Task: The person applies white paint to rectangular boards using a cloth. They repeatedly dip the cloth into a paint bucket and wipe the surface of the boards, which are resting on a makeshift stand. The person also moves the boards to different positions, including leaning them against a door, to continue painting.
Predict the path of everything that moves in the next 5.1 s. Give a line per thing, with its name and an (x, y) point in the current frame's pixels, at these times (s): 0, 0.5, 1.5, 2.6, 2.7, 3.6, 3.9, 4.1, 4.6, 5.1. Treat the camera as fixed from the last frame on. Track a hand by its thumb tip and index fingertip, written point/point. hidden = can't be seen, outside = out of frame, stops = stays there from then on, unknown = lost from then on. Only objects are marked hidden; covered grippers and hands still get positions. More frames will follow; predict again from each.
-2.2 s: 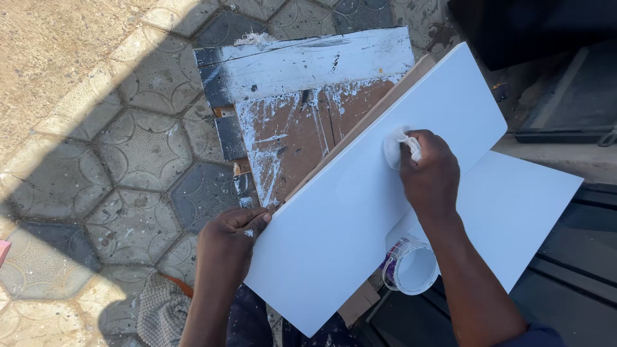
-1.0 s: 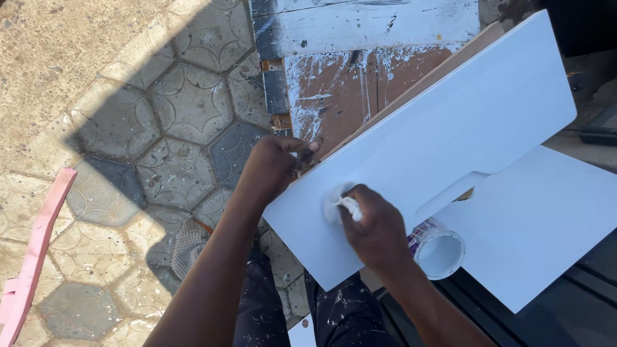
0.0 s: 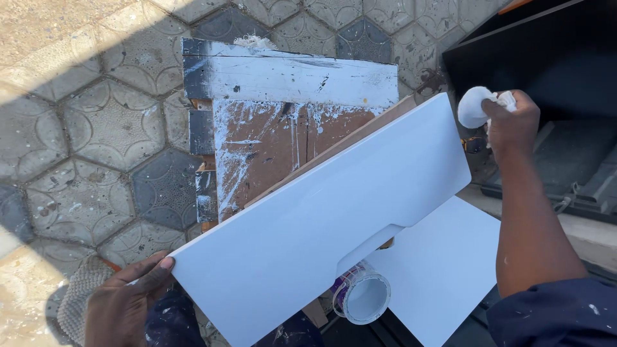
white cloth painting pad: (481, 107) (145, 315) (492, 76) (218, 333) (256, 340) (379, 311) (359, 294) (354, 307) (362, 285) (362, 282)
left hand: (170, 260)/(166, 251) (102, 276)/(169, 264) (142, 253)/(167, 262) outside/(161, 342) outside (343, 307)/(338, 305) (340, 276)/(337, 283) (338, 274)/(338, 284) (342, 291)/(336, 295) (334, 299)/(330, 306)
right hand: (484, 103)/(491, 104) (151, 331)/(151, 307) (498, 71)/(506, 69) (232, 334)/(212, 314) (273, 346)/(246, 315) (382, 308)/(384, 308) (362, 296)/(361, 296) (357, 306)/(355, 305) (364, 288)/(363, 281) (363, 284)/(363, 282)

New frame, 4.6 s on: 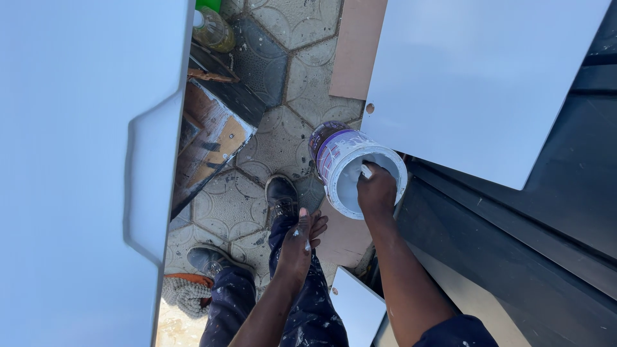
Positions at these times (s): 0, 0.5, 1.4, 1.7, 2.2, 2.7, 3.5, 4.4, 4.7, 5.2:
white cloth painting pad: (361, 172) (360, 168) (363, 192) (357, 189) (361, 205) (361, 172) (365, 186) (361, 169) (363, 167) (364, 183)
left hand: (302, 211)/(320, 210) (283, 234)/(308, 231) (259, 251)/(294, 244) (284, 231)/(310, 223) (294, 196)/(326, 193) (300, 210)/(324, 206) (295, 223)/(318, 219) (290, 229)/(318, 223) (286, 230)/(315, 224) (275, 232)/(306, 225)
right hand: (363, 174)/(361, 164) (361, 169)/(363, 165) (370, 185)/(368, 184) (357, 187)/(359, 177) (364, 198)/(359, 194) (361, 175)/(364, 164) (370, 184)/(371, 185) (359, 171)/(359, 164) (362, 168)/(360, 160) (373, 183)/(370, 173)

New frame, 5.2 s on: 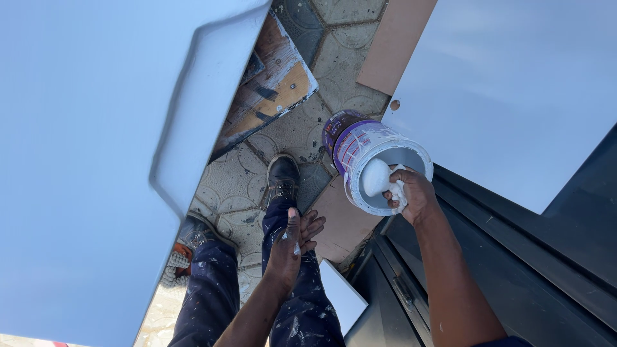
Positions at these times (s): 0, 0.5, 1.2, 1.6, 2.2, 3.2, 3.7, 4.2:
white cloth painting pad: (382, 180) (385, 189) (382, 195) (308, 204) (135, 163) outside outside hidden
left hand: (290, 212)/(317, 212) (282, 217)/(312, 215) (270, 247)/(297, 233) outside/(183, 308) outside outside unknown
right hand: (392, 181)/(390, 171) (391, 176)/(393, 179) (388, 180)/(385, 186) (321, 214)/(315, 157) (137, 176)/(149, 135) outside outside unknown

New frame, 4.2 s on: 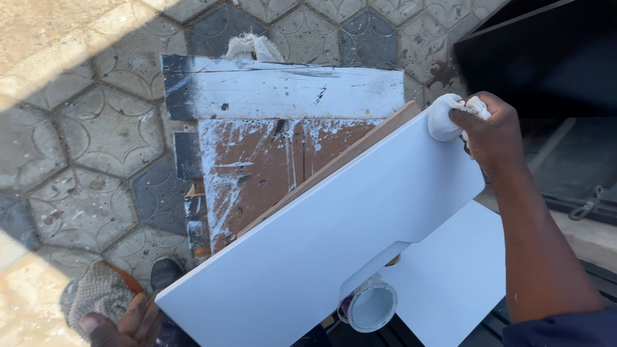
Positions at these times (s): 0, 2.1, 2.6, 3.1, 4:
white cloth painting pad: (451, 117) (511, 100) (264, 250) outside (375, 316)
right hand: (456, 115)/(470, 119) (510, 100)/(517, 97) (263, 251)/(272, 253) outside (374, 322)/(380, 315)

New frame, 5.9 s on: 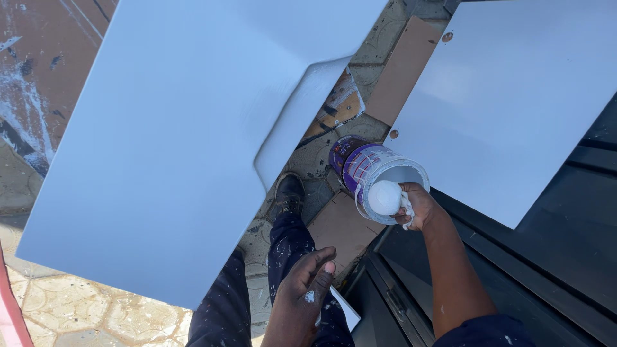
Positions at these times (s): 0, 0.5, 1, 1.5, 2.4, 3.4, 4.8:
white cloth painting pad: (389, 199) (293, 118) (192, 101) (205, 122) outside (201, 68) (197, 168)
left hand: (331, 264)/(334, 251) (227, 314)/(241, 284) (130, 341)/(159, 302) (162, 303)/(188, 262) outside (66, 341)/(98, 290) outside
right hand: (395, 190)/(387, 194) (302, 130)/(309, 97) (214, 116)/(194, 87) (221, 135)/(199, 102) outside (237, 91)/(191, 43) (189, 172)/(208, 165)

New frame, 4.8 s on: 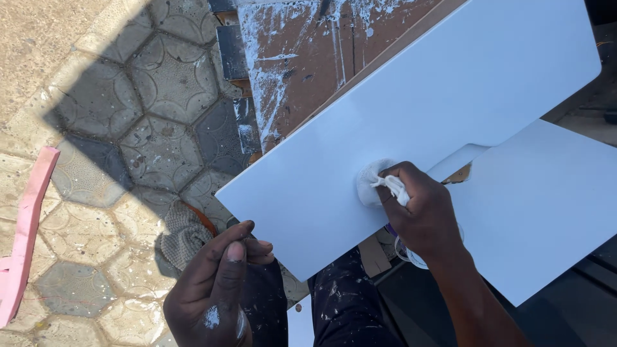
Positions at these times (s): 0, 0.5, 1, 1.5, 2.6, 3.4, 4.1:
white cloth painting pad: (380, 184) (256, 314) (361, 236) (392, 272) (422, 235) (416, 238) (459, 227)
left hand: (237, 245)/(242, 222) (164, 339)/(180, 309) (214, 265)/(280, 252) (262, 263)/(297, 270) (403, 275)/(403, 277) (375, 278)/(380, 276) (396, 270)/(400, 263)
right hand: (378, 186)/(384, 184) (261, 324)/(265, 303) (361, 236)/(365, 236) (397, 275)/(400, 266) (426, 233)/(425, 236) (425, 239)/(421, 237) (473, 236)/(461, 215)

